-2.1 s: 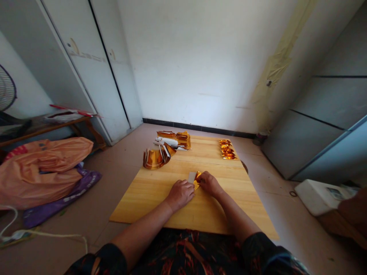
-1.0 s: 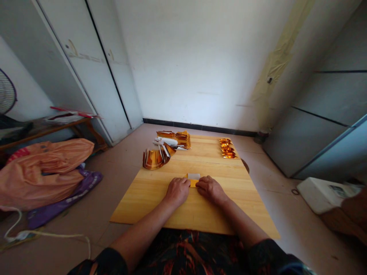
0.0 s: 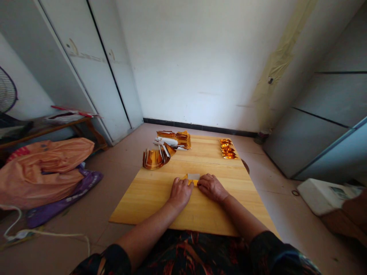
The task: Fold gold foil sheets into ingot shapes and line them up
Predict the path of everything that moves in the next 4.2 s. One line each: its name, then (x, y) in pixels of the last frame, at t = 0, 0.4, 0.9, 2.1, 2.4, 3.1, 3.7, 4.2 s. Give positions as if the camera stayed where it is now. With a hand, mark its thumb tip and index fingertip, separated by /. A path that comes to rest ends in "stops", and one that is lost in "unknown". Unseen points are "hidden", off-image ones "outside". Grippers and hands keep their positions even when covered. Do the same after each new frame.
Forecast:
right hand: (199, 186)/(198, 186) (198, 186)/(197, 187) (196, 182)/(198, 183) (196, 181)/(198, 183) (197, 181)/(197, 182) (194, 183)/(191, 183) (187, 191)/(185, 191) (195, 193)/(192, 187)

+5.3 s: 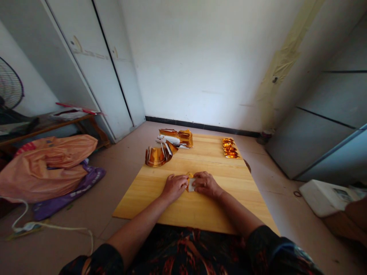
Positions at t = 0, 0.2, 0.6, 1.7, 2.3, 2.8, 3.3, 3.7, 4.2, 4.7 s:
left hand: (185, 186)/(188, 187) (185, 185)/(188, 187) (185, 185)/(188, 187) (188, 189)/(188, 188) (187, 190)/(189, 188) (188, 189)/(191, 189) (188, 189)/(191, 189) (188, 189)/(191, 189) (191, 189)/(195, 187) (189, 188)/(196, 187)
right hand: (196, 190)/(193, 186) (194, 186)/(192, 188) (193, 187)/(191, 188) (192, 184)/(191, 186) (191, 184)/(191, 183) (192, 184)/(192, 181) (194, 186)/(193, 180) (197, 183)/(194, 178) (199, 189)/(195, 190) (199, 191)/(194, 191)

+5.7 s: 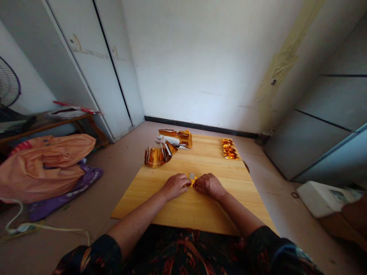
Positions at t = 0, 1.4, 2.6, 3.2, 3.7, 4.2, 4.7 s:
left hand: (187, 187)/(191, 185) (187, 176)/(191, 171) (185, 175)/(188, 170) (184, 176)/(187, 173) stops
right hand: (197, 186)/(197, 186) (200, 178)/(197, 176) (200, 177)/(200, 177) (199, 177)/(200, 178) (201, 179)/(200, 180) (196, 174)/(190, 173) (193, 177)/(192, 178)

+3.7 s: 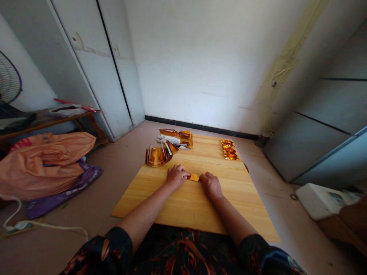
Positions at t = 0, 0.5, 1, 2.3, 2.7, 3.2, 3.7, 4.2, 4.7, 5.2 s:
right hand: (201, 179)/(200, 180) (196, 174)/(190, 173) (193, 178)/(192, 178) (198, 180)/(197, 179) (202, 180)/(202, 180) (190, 178)/(198, 174) (198, 179)/(201, 176) (200, 172)/(197, 171) (195, 177)/(192, 176) (197, 179)/(192, 178)

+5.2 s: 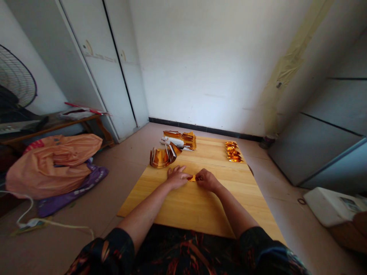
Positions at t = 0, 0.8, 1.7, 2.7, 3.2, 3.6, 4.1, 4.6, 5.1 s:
left hand: (187, 180)/(191, 177) (189, 176)/(194, 173) (192, 175)/(188, 172) (191, 173)/(191, 171) (192, 174)/(190, 174) (193, 178)/(193, 175) stops

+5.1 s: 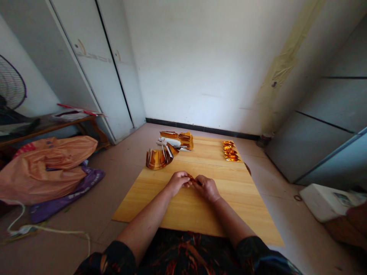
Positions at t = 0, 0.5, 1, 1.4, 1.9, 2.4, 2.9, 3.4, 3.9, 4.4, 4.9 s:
left hand: (192, 179)/(191, 179) (192, 181)/(190, 179) (194, 179)/(190, 180) (193, 179)/(191, 180) (192, 178)/(193, 179) (191, 178)/(192, 178) (194, 180)/(190, 179) (194, 183)/(193, 186) (194, 184)/(193, 185) (196, 182)/(194, 185) (193, 181)/(191, 185)
right hand: (193, 182)/(195, 185) (192, 182)/(194, 186) (193, 181)/(194, 184) (192, 181)/(193, 183) (191, 184)/(194, 184) (195, 186)/(196, 184) (197, 181)/(195, 185) (199, 180)/(198, 184) (201, 178)/(200, 183) (201, 179)/(199, 182) (205, 179)/(205, 184)

